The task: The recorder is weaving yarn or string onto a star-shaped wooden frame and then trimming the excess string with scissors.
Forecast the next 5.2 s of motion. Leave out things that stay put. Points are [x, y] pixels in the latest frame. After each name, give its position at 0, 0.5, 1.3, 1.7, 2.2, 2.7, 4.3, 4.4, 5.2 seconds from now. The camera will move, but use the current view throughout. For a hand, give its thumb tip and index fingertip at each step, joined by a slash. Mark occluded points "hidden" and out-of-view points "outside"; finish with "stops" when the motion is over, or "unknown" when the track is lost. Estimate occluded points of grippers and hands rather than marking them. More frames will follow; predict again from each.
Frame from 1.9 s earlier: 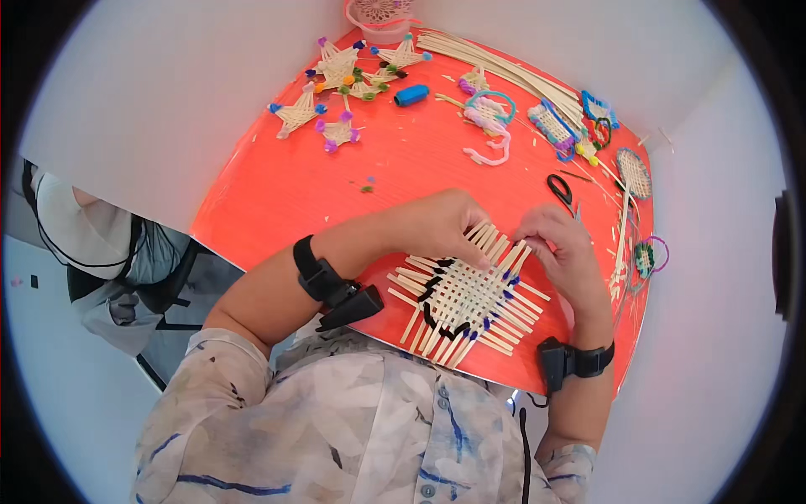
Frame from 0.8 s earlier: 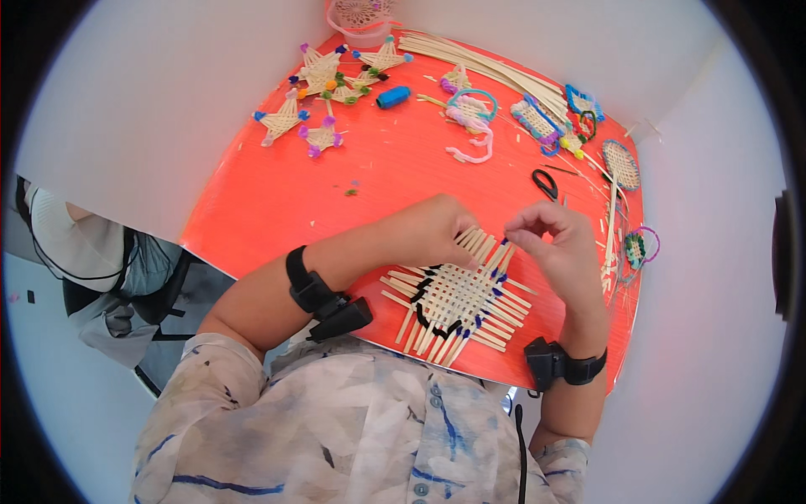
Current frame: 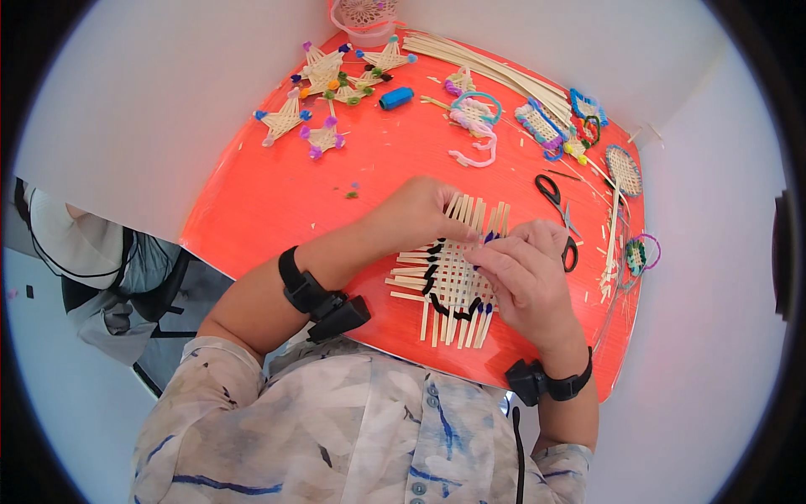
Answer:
woven bamboo strip frame: [458, 275] [460, 271] [465, 267] [468, 268] [469, 271] [466, 271] [463, 298] [464, 297] [454, 304]
dark blue pipe cleaner: [489, 239] [478, 261] [488, 249] [489, 234] hidden hidden [500, 276] [502, 275] [494, 286]
left hand: [470, 240]/[471, 229] [474, 241]/[469, 229] [475, 232]/[469, 224] [472, 230]/[458, 221] [476, 233]/[466, 223] [476, 235]/[466, 224] [480, 271]/[475, 258] [477, 270]/[473, 257] [476, 278]/[468, 264]
right hand: [487, 268]/[478, 255] [487, 269]/[484, 259] [491, 256]/[500, 249] [492, 242]/[504, 239] [490, 245]/[497, 238] [491, 245]/[493, 239] [500, 255]/[490, 252] [497, 266]/[483, 259] [514, 254]/[502, 246]

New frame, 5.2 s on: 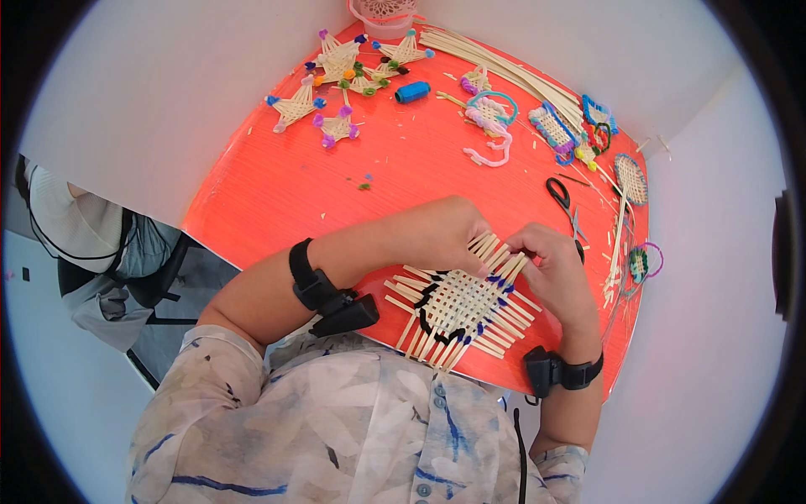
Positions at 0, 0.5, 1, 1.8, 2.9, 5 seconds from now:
woven bamboo strip frame: [462, 302] [463, 314] [472, 309] [478, 297] [479, 298] [481, 280]
dark blue pipe cleaner: [502, 286] [503, 298] [511, 288] [516, 273] [514, 272] [508, 249]
left hand: [485, 277]/[477, 263] [482, 291]/[481, 275] [489, 278]/[479, 270] [494, 268]/[485, 260] [492, 269]/[483, 256] [489, 247]/[488, 238]
right hand: [523, 255]/[512, 246] [514, 267]/[515, 266] [528, 260]/[531, 259] [556, 237]/[562, 235] [523, 239]/[521, 246] [520, 264]/[526, 255]

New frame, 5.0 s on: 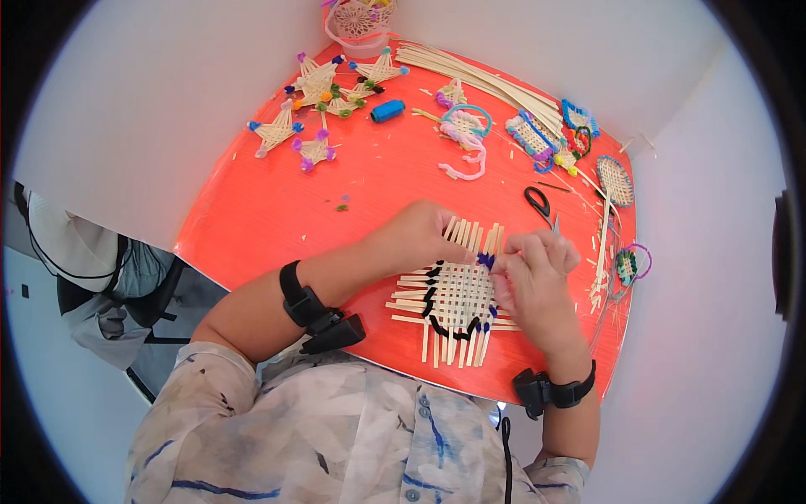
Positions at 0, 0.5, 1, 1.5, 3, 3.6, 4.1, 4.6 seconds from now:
woven bamboo strip frame: [461, 292] [460, 297] [475, 274] [483, 265] [513, 280] [525, 222] [519, 227] [478, 243]
dark blue pipe cleaner: [486, 261] [493, 267] [508, 257] [516, 250] [530, 253] [555, 251] [551, 259] [521, 223]
left hand: [468, 260]/[467, 251] [473, 266]/[468, 259] [469, 239]/[470, 227] [477, 223]/[482, 207] [477, 283]/[505, 259] [490, 250]/[499, 211] [485, 219]/[494, 192] [457, 236]/[473, 221]
right hand: [499, 275]/[504, 266] [488, 275]/[501, 256] [506, 262]/[508, 262] [514, 255]/[516, 256] [528, 281]/[552, 259] [539, 246]/[546, 236] [533, 253]/[540, 249] [529, 258]/[546, 233]

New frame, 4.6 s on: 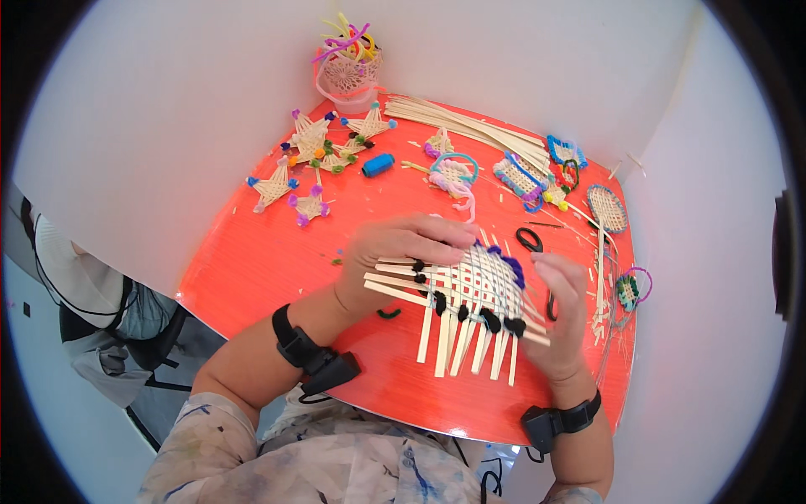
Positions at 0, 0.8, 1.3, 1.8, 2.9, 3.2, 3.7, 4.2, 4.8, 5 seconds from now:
woven bamboo strip frame: [469, 287] [477, 282] [456, 238] [435, 187] [457, 220] [456, 220] [456, 220] [459, 217] [461, 227] [464, 230]
black-handled scissors: [535, 252] [527, 295] [545, 289] [546, 252] [597, 267] [586, 262] [571, 268] [569, 268] [533, 286] [520, 296]
dark blue pipe cleaner: [510, 263] [508, 251] [486, 204] [470, 203] [483, 243] [482, 243] [483, 243] [485, 240] [481, 255] [484, 259]
left hand: [448, 283]/[462, 267] [449, 289]/[462, 274] [433, 252]/[438, 227] [408, 195]/[419, 183] [432, 217]/[436, 210] [433, 218]/[436, 212] [434, 221]/[437, 215] [433, 218]/[436, 214] [437, 223]/[432, 219] [440, 227]/[432, 223]
right hand: [524, 299]/[538, 271] [536, 290]/[530, 265] [541, 294]/[548, 287] [563, 270]/[544, 244] [579, 298]/[605, 271] [572, 293]/[586, 274] [567, 287]/[584, 269] [591, 258]/[568, 251] [535, 298]/[535, 262] [525, 312]/[522, 277]

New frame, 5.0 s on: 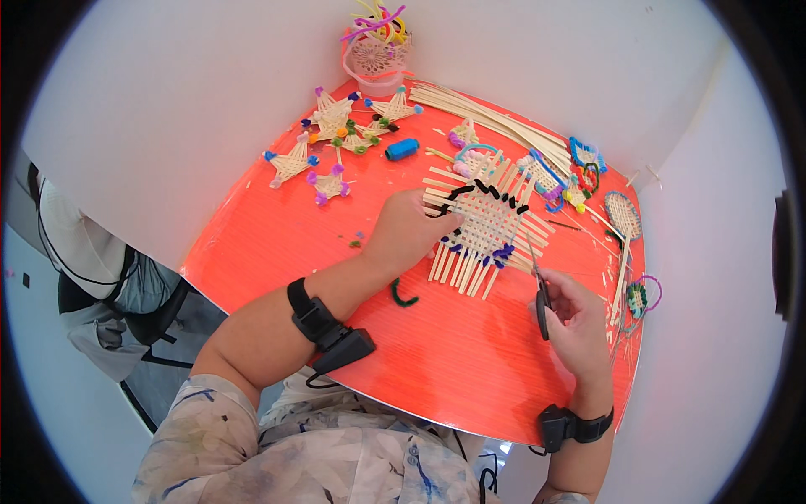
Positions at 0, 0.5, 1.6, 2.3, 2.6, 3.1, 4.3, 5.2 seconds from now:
woven bamboo strip frame: [485, 222] [495, 234] [479, 205] [498, 242] [498, 235] [499, 237] [504, 248] [500, 234]
black-handled scissors: [540, 292] [530, 295] [543, 330] [519, 312] [519, 304] [515, 304] [506, 295] [505, 297]
dark blue pipe cleaner: [502, 253] [506, 267] [501, 182] [510, 275] [513, 269] [510, 268] [482, 277] [513, 268]
left hand: [461, 217]/[453, 212] [475, 227]/[471, 214] [454, 205]/[464, 184] [477, 234]/[469, 228] [468, 228]/[460, 224] [474, 229]/[464, 219] [485, 239]/[476, 229] [475, 229]/[463, 218]
right hand: [539, 310]/[538, 274] [531, 321]/[536, 286] [532, 369]/[524, 317] [518, 323]/[517, 301] [516, 324]/[518, 294] [511, 322]/[514, 291] [503, 316]/[500, 284] [499, 320]/[499, 286]

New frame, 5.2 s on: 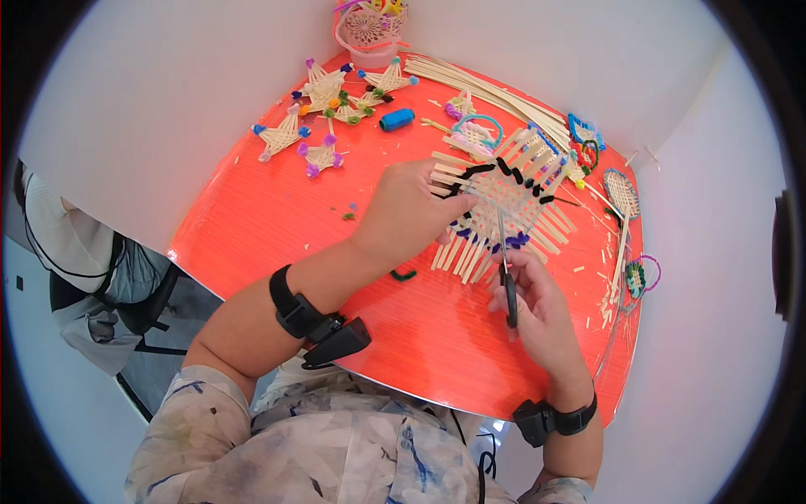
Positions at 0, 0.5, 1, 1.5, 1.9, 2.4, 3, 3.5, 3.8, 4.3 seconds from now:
black-handled scissors: [506, 271] [501, 270] [495, 255] [500, 246] [497, 239] [491, 251] [505, 243] [508, 237] [506, 236] [497, 239]
dark blue pipe cleaner: [515, 241] [511, 232] [461, 229] [463, 221] [463, 218] [515, 227] [520, 219] [472, 234] [470, 233] [466, 230]
right hand: [500, 295]/[500, 260] [495, 293]/[497, 261] [495, 280]/[497, 247] [501, 270]/[501, 229] [496, 262]/[497, 224] [489, 269]/[489, 236] [499, 258]/[497, 236] [499, 258]/[500, 228] [501, 259]/[500, 231] [490, 265]/[493, 225]

